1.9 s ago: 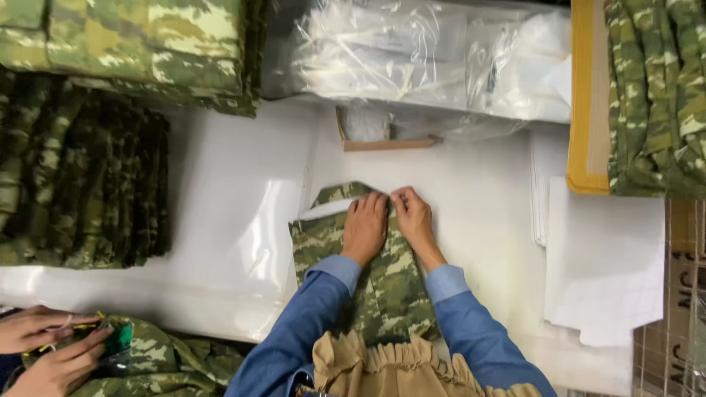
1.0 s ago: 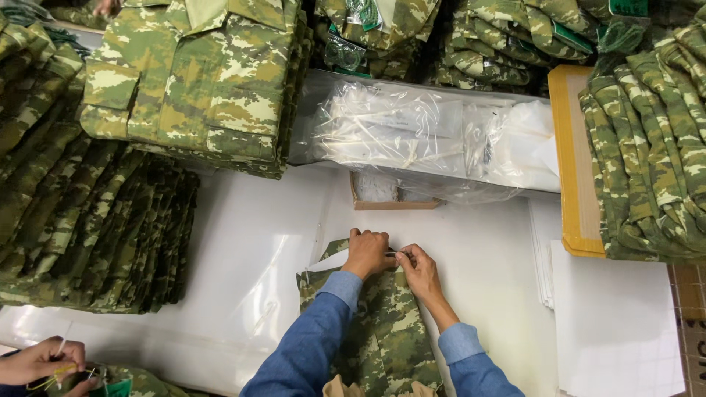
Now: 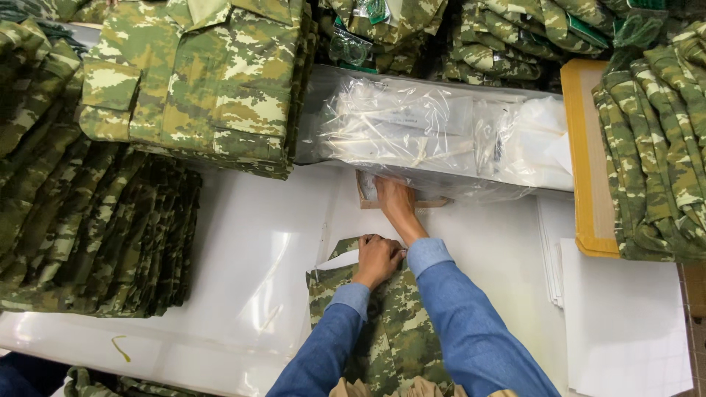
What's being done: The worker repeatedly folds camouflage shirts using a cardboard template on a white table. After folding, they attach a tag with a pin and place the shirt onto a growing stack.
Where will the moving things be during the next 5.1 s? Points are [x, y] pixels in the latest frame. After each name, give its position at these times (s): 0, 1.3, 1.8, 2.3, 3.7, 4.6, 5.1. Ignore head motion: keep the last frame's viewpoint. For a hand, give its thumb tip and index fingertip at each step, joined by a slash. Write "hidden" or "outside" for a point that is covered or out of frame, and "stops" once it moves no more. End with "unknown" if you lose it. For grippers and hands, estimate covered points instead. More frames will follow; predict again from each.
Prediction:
folded camouflage shirt: [384, 316] [384, 317] [385, 318] [378, 318] [325, 304] [332, 298] [338, 325]
left hand: [403, 258]/[401, 257] [406, 258]/[403, 258] [406, 259]/[402, 258] [370, 296]/[345, 270] [295, 223]/[286, 204] [331, 273]/[333, 258] [294, 345]/[277, 346]
right hand: [378, 183]/[375, 187] [410, 247]/[409, 248] [407, 250]/[405, 245] [417, 271]/[418, 251] [336, 304]/[345, 312] [338, 293]/[340, 292] [382, 332]/[404, 308]

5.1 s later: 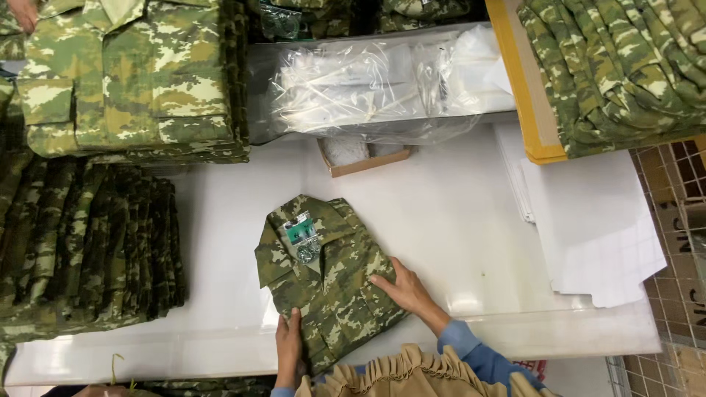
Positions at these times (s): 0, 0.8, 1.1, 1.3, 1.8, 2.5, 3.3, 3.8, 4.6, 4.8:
folded camouflage shirt: [329, 283] [475, 68] [465, 61] [488, 129] stops
long-sleeved camouflage shirt: hidden hidden hidden hidden outside [250, 360] [236, 381] outside [409, 296] [407, 286]
left hand: [295, 314]/[282, 321] [445, 137]/[412, 103] [435, 135]/[398, 102] [436, 199]/[404, 157] outside/[348, 376] outside outside/[215, 385] outside/[206, 379] [383, 270]/[366, 244] [385, 274]/[367, 250]
right hand: [372, 282]/[390, 259] [498, 126]/[530, 90] [471, 164]/[493, 99] [469, 174]/[491, 118] [385, 318]/[376, 305] [322, 286]/[330, 272] [274, 370]/[281, 380] [540, 386]/[555, 389] [409, 260]/[415, 248] [389, 261]/[407, 247]

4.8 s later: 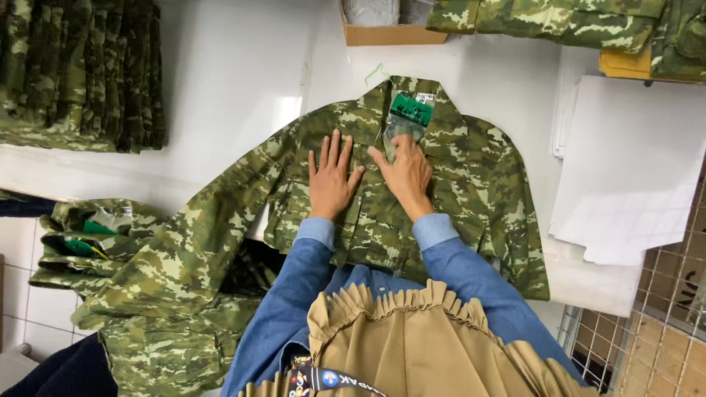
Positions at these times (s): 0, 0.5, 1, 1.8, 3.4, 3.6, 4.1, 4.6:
long-sleeved camouflage shirt: [386, 193] [388, 201] [391, 208] [387, 203] hidden [398, 235] [369, 178] [376, 175]
left hand: [364, 173]/[352, 143] [365, 179]/[354, 149] [364, 178]/[351, 146] [317, 120]/[307, 106] unknown
right hand: [372, 160]/[396, 152] [397, 79]/[396, 83] [559, 342]/[593, 346] [473, 136]/[490, 130] unknown

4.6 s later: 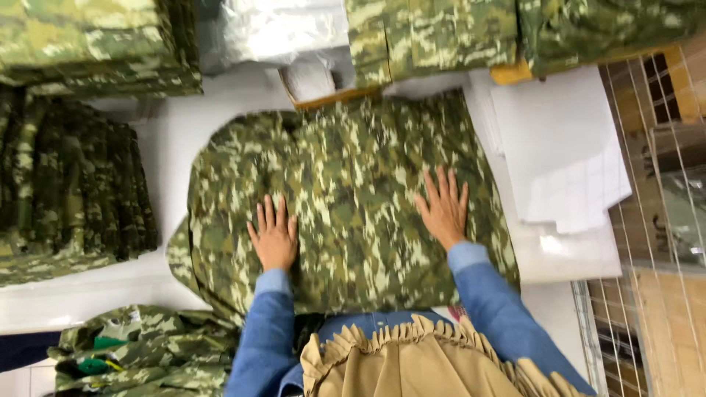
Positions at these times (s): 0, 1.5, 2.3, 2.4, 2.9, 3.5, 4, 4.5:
long-sleeved camouflage shirt: [353, 210] [346, 206] [375, 188] [371, 194] [364, 198] [375, 206] [355, 194] [355, 196]
left hand: [295, 221]/[283, 201] [297, 201]/[278, 183] [319, 156]/[298, 140] [311, 171]/[292, 151] [223, 313]/[234, 305] [219, 214]/[214, 205] [218, 184]/[216, 191] [267, 188]/[256, 170]
right hand: [416, 201]/[426, 179] [437, 134]/[471, 119] [420, 166]/[432, 139] [433, 177]/[448, 158] [438, 178]/[452, 157] [442, 195]/[457, 173] [431, 190]/[444, 167] [443, 186]/[460, 165]

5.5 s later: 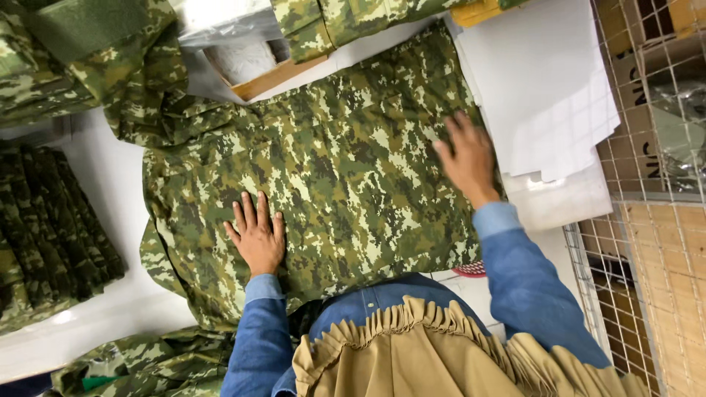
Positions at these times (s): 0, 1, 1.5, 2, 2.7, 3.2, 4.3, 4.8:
long-sleeved camouflage shirt: [325, 187] [281, 196] stops
white cardboard template: [541, 88] [397, 132] [311, 201] [270, 203] [251, 200] [251, 217] stops
left hand: [281, 220]/[263, 198] [371, 235]/[366, 249] [197, 288]/[206, 283] [160, 283]/[149, 279] [169, 285]/[140, 272] [166, 281]/[144, 268] [224, 249]/[200, 237] [234, 246]/[215, 230]
right hand: [435, 145]/[446, 123] [362, 166]/[362, 117] [361, 184]/[361, 174] [314, 191]/[313, 174] [301, 207]/[303, 191] [310, 214]/[310, 203] [302, 214]/[303, 206] [300, 219]/[296, 211]

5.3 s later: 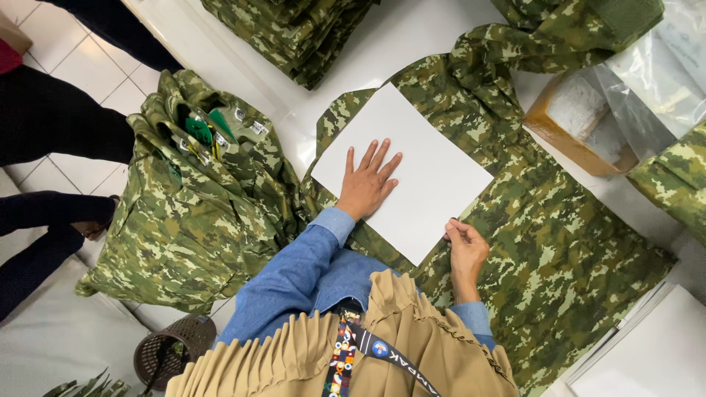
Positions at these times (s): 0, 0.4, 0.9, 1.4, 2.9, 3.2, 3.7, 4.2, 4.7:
long-sleeved camouflage shirt: [491, 221] [491, 221] [491, 221] [491, 221] [479, 214] [478, 216] [486, 240] [469, 245] [462, 243]
white cardboard template: [402, 173] [399, 174] [398, 177] [399, 175] [402, 174] [402, 174] [377, 166] [356, 162] [349, 160]
left hand: [398, 185]/[402, 160] [385, 186]/[388, 158] [320, 184]/[318, 186] [355, 182]/[347, 159] [392, 169]/[391, 142] [392, 171]/[392, 142] [395, 172]/[393, 147] [392, 174]/[379, 166] [372, 165]/[369, 169]
right hand: [448, 231]/[452, 226] [445, 231]/[448, 227] [444, 234]/[448, 229] [442, 233]/[446, 227] [601, 53]/outside [591, 230]/[591, 230] [400, 214]/[442, 191] [386, 225]/[383, 222] [379, 136]/[387, 108]

